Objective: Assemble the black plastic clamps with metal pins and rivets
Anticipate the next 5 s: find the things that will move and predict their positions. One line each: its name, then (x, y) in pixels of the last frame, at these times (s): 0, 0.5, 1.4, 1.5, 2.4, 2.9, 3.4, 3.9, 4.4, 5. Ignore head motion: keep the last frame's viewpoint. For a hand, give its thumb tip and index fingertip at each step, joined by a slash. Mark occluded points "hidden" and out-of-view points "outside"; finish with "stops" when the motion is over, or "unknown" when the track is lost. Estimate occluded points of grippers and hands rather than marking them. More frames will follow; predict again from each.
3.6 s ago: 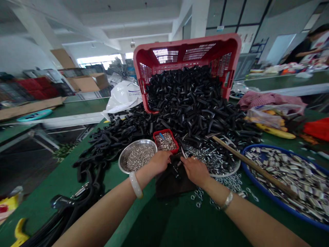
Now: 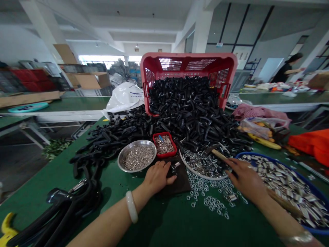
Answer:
small blue-handled tool: (161, 139) (161, 139) (161, 139) (161, 139) (179, 156) (178, 153) (181, 154) (173, 156) (174, 158) (171, 138)
left hand: (175, 175)/(170, 163) (165, 157)/(164, 166) (164, 168)/(165, 157) (164, 169)/(165, 157) (164, 165)/(164, 157) stops
right hand: (226, 170)/(222, 160) (175, 162)/(172, 161) (161, 143)/(162, 141) (162, 144)/(162, 141) (174, 158)/(175, 158) (174, 155)/(176, 156) (175, 156)/(179, 156) (172, 161)/(172, 160) (172, 163)/(171, 162) (170, 142)/(171, 143)

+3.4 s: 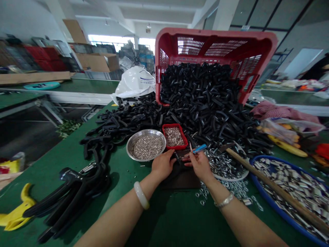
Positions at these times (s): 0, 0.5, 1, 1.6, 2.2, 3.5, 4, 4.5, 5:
small blue-handled tool: (196, 151) (188, 152) (189, 154) (184, 132) (176, 131) stops
left hand: (174, 159)/(174, 150) (175, 160)/(174, 150) (175, 160)/(174, 151) (174, 158)/(175, 150) (150, 150)/(149, 150) (149, 146)/(149, 147) (167, 156)/(168, 155) (176, 159)/(175, 158) (176, 159)/(175, 158)
right hand: (189, 152)/(191, 152) (185, 157)/(184, 155) (184, 159)/(183, 157) (182, 136)/(182, 137) (155, 147)/(156, 146) (157, 147)/(157, 147) (174, 145)/(172, 147) (191, 156)/(189, 157) (191, 157)/(189, 157)

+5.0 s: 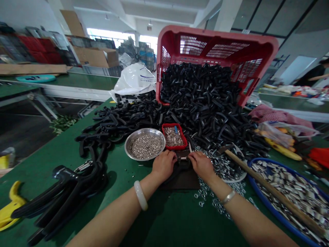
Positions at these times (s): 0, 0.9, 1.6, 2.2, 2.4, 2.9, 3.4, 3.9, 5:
left hand: (175, 159)/(174, 158) (183, 150)/(180, 155) (174, 155)/(176, 153) (173, 157)/(175, 157) (177, 158)/(179, 156) (182, 158)/(177, 159) (180, 160)/(179, 161) (170, 158)/(173, 156) (179, 159)/(178, 159)
right hand: (190, 157)/(189, 158) (183, 154)/(182, 154) (186, 163)/(183, 163) (181, 162)/(176, 157) (184, 158)/(181, 151) (181, 157)/(177, 151) (183, 158)/(181, 159) (183, 162)/(181, 162) (187, 173)/(180, 163)

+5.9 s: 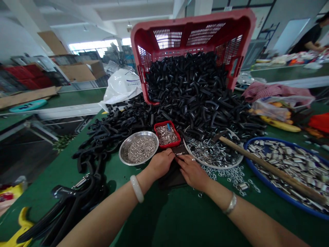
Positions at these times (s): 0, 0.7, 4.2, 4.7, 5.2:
wooden-handled hammer: (263, 163) (255, 173) (240, 160) hidden hidden
bunch of assembled black clamps: (69, 207) (69, 207) (68, 210) (66, 208) (60, 199)
left hand: (171, 159)/(173, 159) (176, 173)/(176, 158) (55, 210)/(46, 203) (62, 197)/(53, 208) (50, 208)/(52, 193)
right hand: (183, 167)/(176, 159) (258, 173)/(253, 169) (202, 173)/(195, 160) (86, 190)/(92, 181) (58, 181)/(70, 177)

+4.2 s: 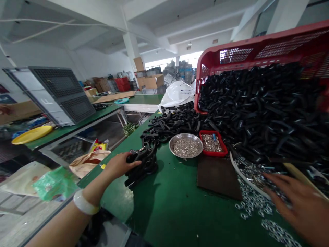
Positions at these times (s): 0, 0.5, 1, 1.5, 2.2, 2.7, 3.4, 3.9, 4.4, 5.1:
bunch of assembled black clamps: (141, 165) (139, 163) (135, 157) (133, 166) (131, 167) (138, 175) (141, 169) (143, 168) (143, 177) (142, 176)
left hand: (139, 161)/(133, 156) (139, 157)/(132, 161) (134, 160)/(133, 152) (126, 171)/(127, 167) (133, 163)/(137, 164) (138, 204)/(143, 176) (144, 182)/(144, 169) (145, 190)/(145, 166) (148, 203)/(143, 169) (144, 198)/(144, 169)
right hand: (253, 189)/(245, 175) (152, 158)/(153, 155) (140, 146)/(143, 147) (144, 172)/(151, 168) (132, 166)/(144, 156) (138, 201)/(149, 155) (145, 164)/(150, 163) (155, 151)/(147, 157) (152, 157)/(146, 157) (148, 153)/(141, 161)

